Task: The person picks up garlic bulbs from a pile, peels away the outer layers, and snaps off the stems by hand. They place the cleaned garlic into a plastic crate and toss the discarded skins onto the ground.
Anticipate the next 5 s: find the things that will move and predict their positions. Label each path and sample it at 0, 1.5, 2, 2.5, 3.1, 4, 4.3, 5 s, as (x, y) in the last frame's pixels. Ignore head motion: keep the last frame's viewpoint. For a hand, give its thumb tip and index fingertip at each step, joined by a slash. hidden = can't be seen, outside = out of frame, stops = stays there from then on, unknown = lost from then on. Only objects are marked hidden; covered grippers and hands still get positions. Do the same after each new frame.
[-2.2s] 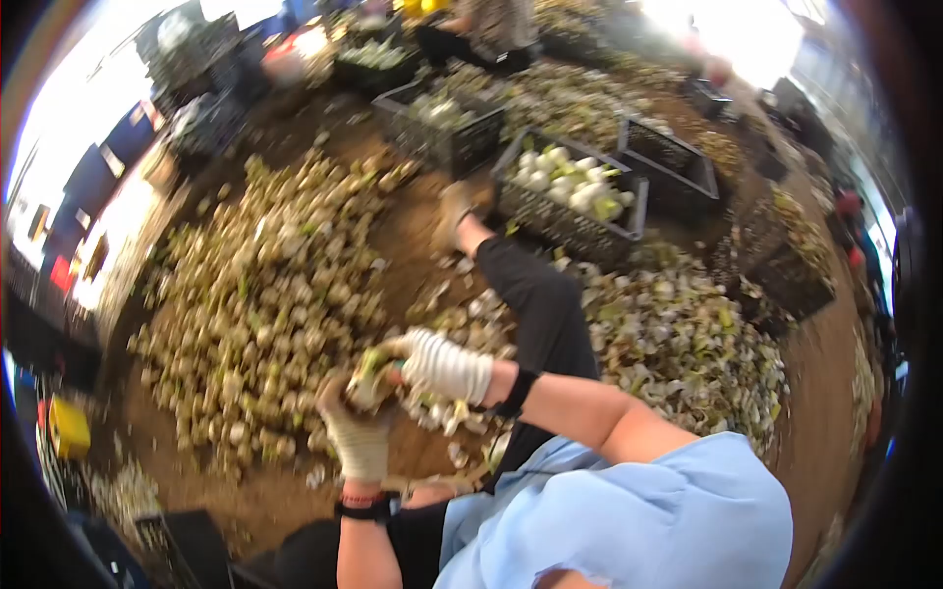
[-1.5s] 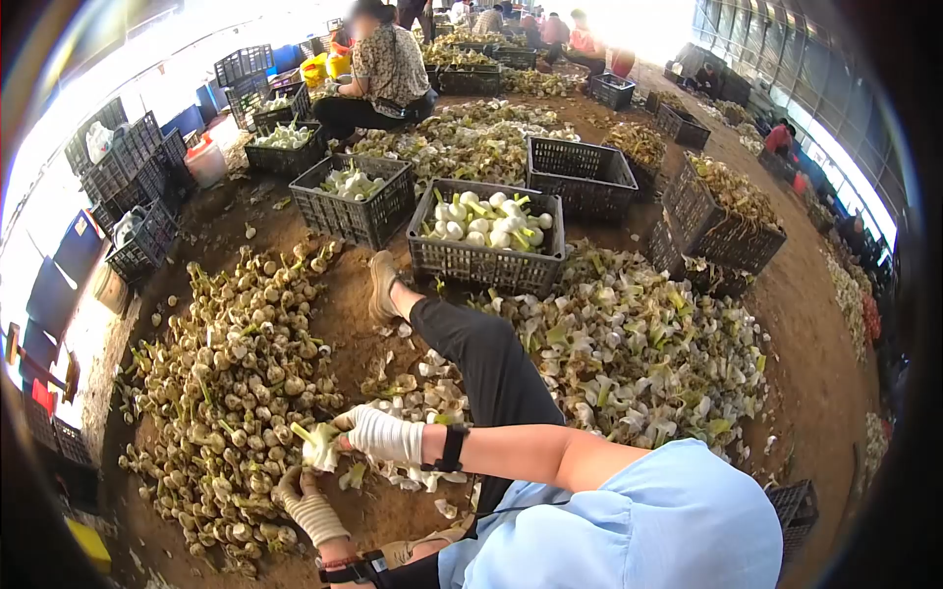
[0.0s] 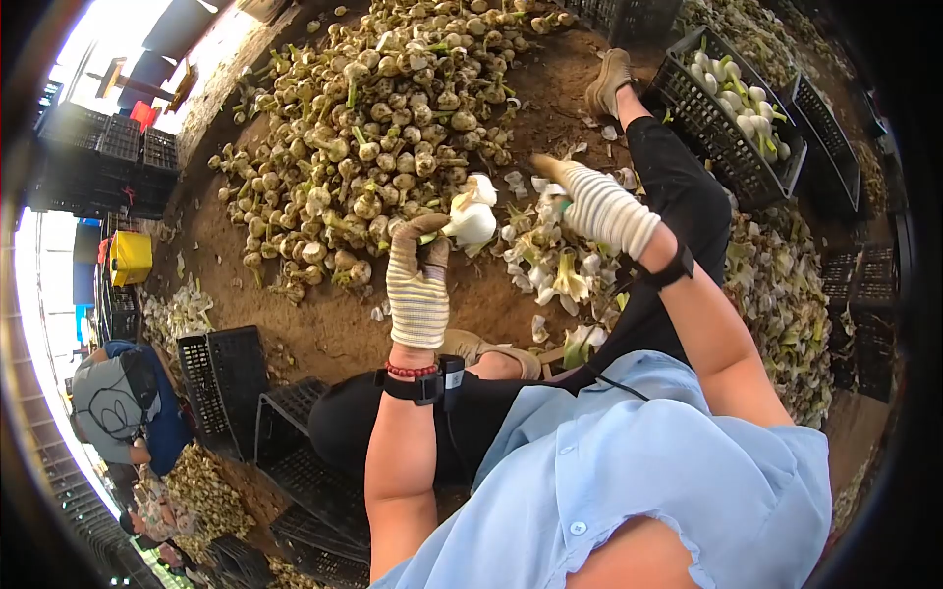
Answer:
garlic bulb with stem: (471, 222) (715, 86) hidden hidden hidden hidden hidden hidden
garlic bulb with stem: hidden hidden hidden (405, 171) (426, 227) (444, 227) (468, 241) (467, 237)
small teal-handled peeling tool: (561, 206) hidden hidden hidden hidden (502, 218) (515, 227) (551, 215)
left hand: (446, 240)/(444, 221) (506, 250)/(504, 212) (457, 254)/(439, 211) (405, 239)/(384, 226) (451, 252)/(401, 218) (408, 228)/(421, 210) (436, 223)/(463, 222) (452, 245)/(442, 232)
right hand: (558, 196)/(544, 172) (710, 93)/(707, 88) (465, 187)/(469, 160) (402, 175)/(416, 166) (452, 200)/(427, 198) (485, 218)/(471, 214) (490, 240)/(472, 232) (545, 202)/(543, 175)

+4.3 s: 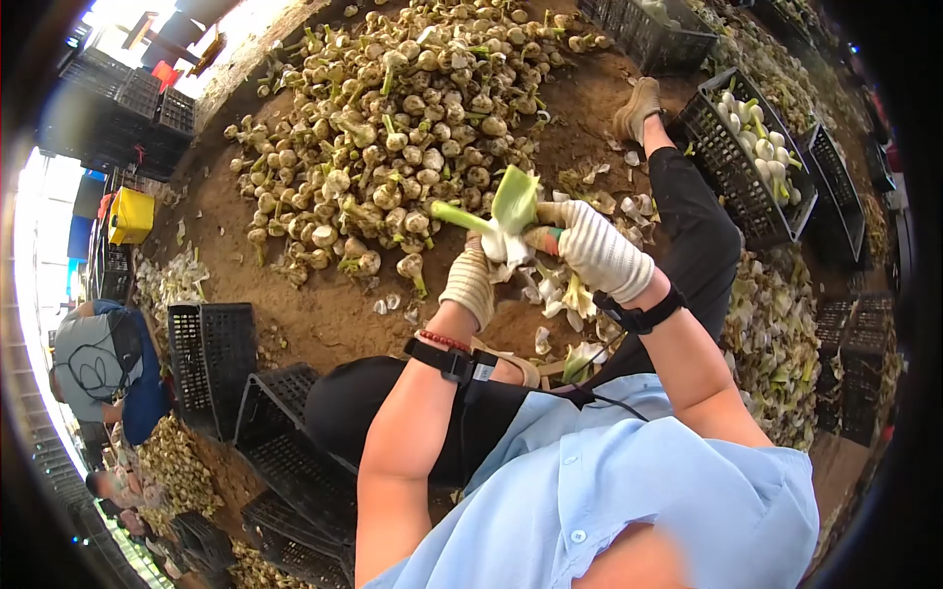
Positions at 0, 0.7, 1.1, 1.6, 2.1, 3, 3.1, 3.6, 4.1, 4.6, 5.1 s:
garlic bulb with stem: (500, 243) (507, 238) (499, 220) (505, 219) (510, 215) (596, 222) (704, 165) hidden hidden hidden hidden
garlic bulb with stem: hidden hidden hidden hidden hidden hidden hidden hidden (489, 232) (481, 255) (474, 224)
small teal-handled peeling tool: (554, 234) (581, 229) (534, 247) (587, 225) (590, 217) hidden hidden hidden hidden hidden hidden
left hand: (466, 221)/(491, 224) (492, 243)/(482, 229) (500, 249)/(488, 231) (488, 254)/(484, 246) (471, 234)/(459, 229) (577, 237)/(573, 198) (548, 224)/(542, 189) (405, 226)/(396, 212) (411, 240)/(409, 229) (420, 253)/(417, 244) (493, 244)/(457, 199)
right hand: (528, 244)/(510, 234) (578, 215)/(577, 189) (535, 234)/(530, 218) (571, 208)/(572, 202) (577, 209)/(560, 186) (588, 237)/(586, 202) (694, 149)/(689, 137) (513, 178)/(514, 169) (518, 245)/(520, 239) (472, 260)/(490, 247) (526, 191)/(491, 188)

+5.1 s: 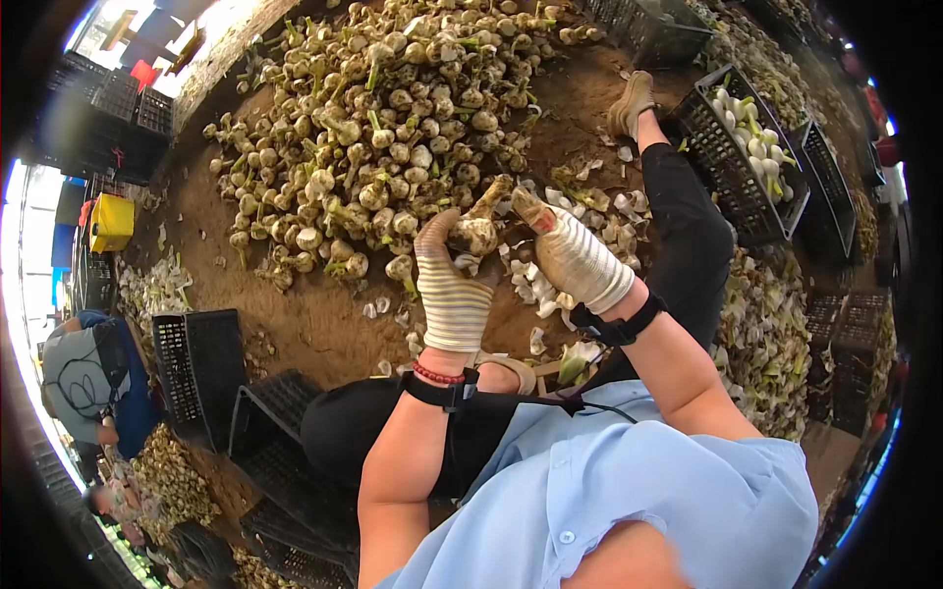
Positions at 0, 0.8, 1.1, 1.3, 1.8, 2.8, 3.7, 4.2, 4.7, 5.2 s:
garlic bulb with stem: (474, 234) (503, 234) (514, 240) (504, 257) (521, 243) (519, 223) (532, 240) (484, 276) (445, 280) (448, 264)
garlic bulb with stem: hidden hidden hidden hidden hidden hidden hidden hidden (486, 184) (474, 217)
small teal-handled peeling tool: hidden (555, 225) (575, 239) (570, 256) (584, 241) (546, 265) (575, 238) (535, 272) hidden hidden
left hand: (493, 254)/(457, 208) (518, 256)/(486, 214) (467, 231)/(467, 211) (502, 244)/(494, 238) (507, 259)/(497, 233) (507, 249)/(497, 231) (497, 258)/(483, 258) (470, 239)/(468, 235) (435, 247)/(433, 235) (496, 246)/(449, 201)
right hand: (534, 202)/(494, 196) (536, 222)/(533, 210) (553, 237)/(535, 236) (548, 255)/(535, 244) (564, 231)/(561, 204) (543, 245)/(546, 217) (568, 234)/(544, 212) (519, 276)/(496, 247) (490, 180)/(491, 173) (543, 194)/(493, 184)

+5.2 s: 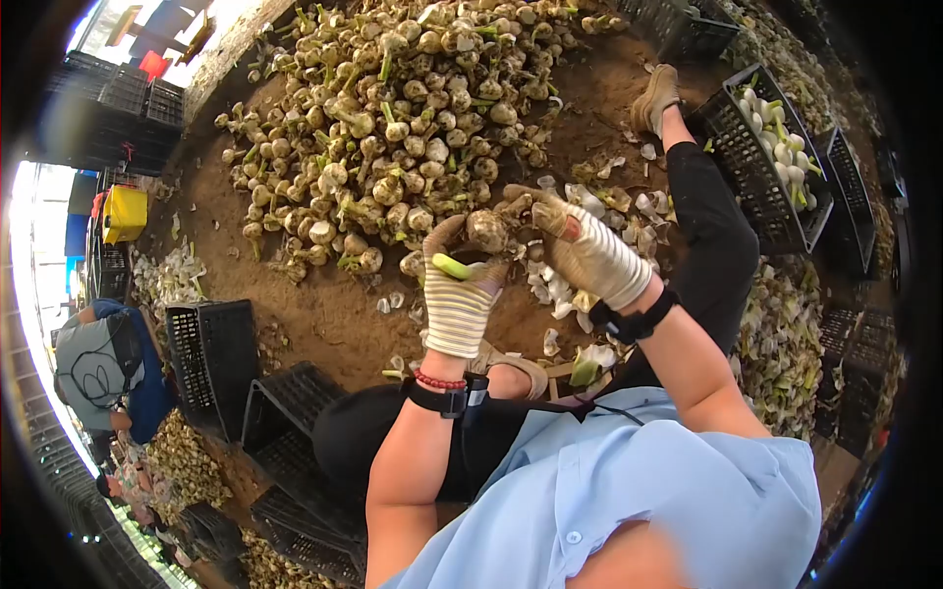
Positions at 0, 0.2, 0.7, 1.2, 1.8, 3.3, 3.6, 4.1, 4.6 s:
garlic bulb with stem: (460, 277) (490, 295) (520, 309) (509, 312) (494, 302) (492, 314) (477, 326) (495, 281) (510, 259)
garlic bulb with stem: (488, 231) (510, 252) (530, 264) (520, 266) (520, 260) (520, 249) (543, 265) (517, 215) (529, 202)
small teal-handled peeling tool: hidden hidden (580, 255) (570, 257) (570, 251) (557, 277) (584, 240) (615, 238) hidden
left hand: (511, 260)/(462, 210) (523, 280)/(490, 229) (535, 286)/(517, 253) (532, 286)/(500, 257) (548, 289)/(509, 246) (527, 281)/(519, 273) (519, 284)/(505, 280) (473, 236)/(490, 219) (499, 213)/(490, 211)
right hand: (562, 214)/(509, 196) (577, 241)/(519, 218) (544, 264)/(537, 234) (545, 257)/(537, 236) (553, 246)/(545, 236) (558, 257)/(552, 229) (583, 232)/(583, 220) (587, 234)/(569, 213) (603, 223)/(593, 197)

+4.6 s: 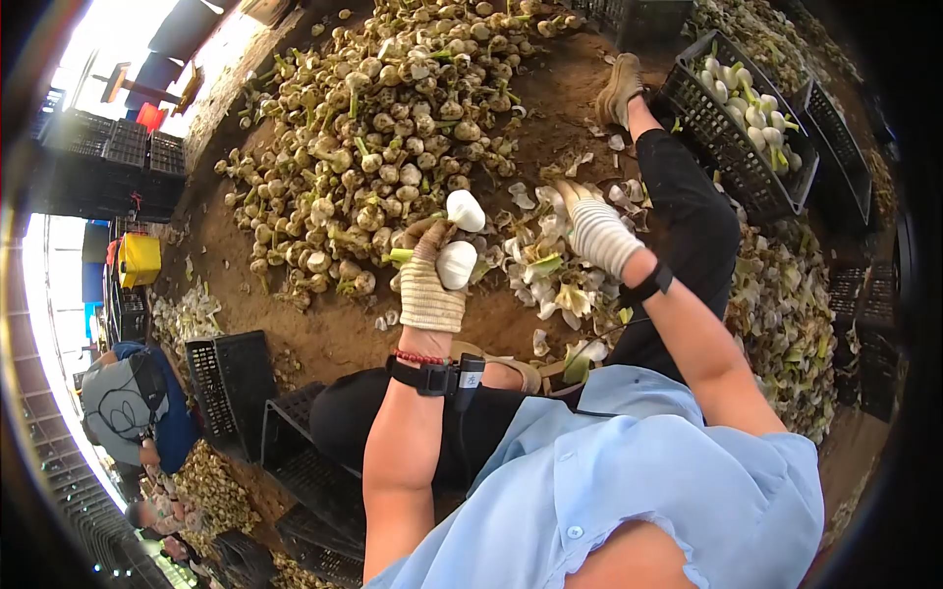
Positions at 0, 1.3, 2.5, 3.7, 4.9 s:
garlic bulb with stem: (455, 264) (748, 101) hidden hidden hidden
garlic bulb with stem: (466, 211) (762, 96) hidden hidden hidden
garlic bulb with stem: hidden hidden (423, 226) (457, 259) (436, 255)
small teal-handled peeling tool: hidden hidden (460, 198) (497, 249) (461, 278)
left hand: (438, 224)/(432, 223) (453, 204)/(474, 199) (434, 252)/(401, 216) (473, 280)/(438, 244) (412, 250)/(428, 252)
right hand: (545, 218)/(538, 196) (761, 83)/(755, 80) (434, 201)/(434, 196) (483, 249)/(484, 248) (455, 278)/(433, 261)

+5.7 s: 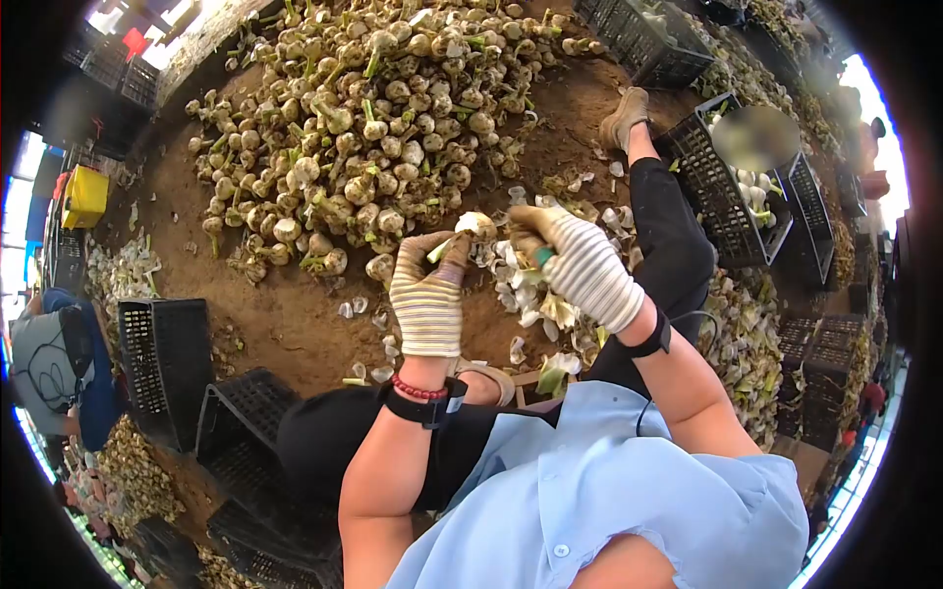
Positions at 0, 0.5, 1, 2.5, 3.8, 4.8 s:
garlic bulb with stem: (474, 228) (510, 256) (496, 236) (466, 273) (510, 315) (488, 301)
garlic bulb with stem: hidden hidden hidden (479, 204) (517, 250) (531, 257)
small teal-handled peeling tool: (542, 256) (566, 249) (523, 266) (514, 234) (580, 251) (585, 269)
left hand: (462, 240)/(453, 237) (474, 247)/(475, 258) (496, 261)/(490, 252) (472, 226)/(454, 215) (519, 264)/(511, 238) (530, 272)/(520, 257)
right hand: (528, 243)/(519, 217) (545, 240)/(535, 215) (522, 254)/(523, 229) (491, 227)/(498, 185) (558, 240)/(544, 234) (569, 271)/(562, 240)

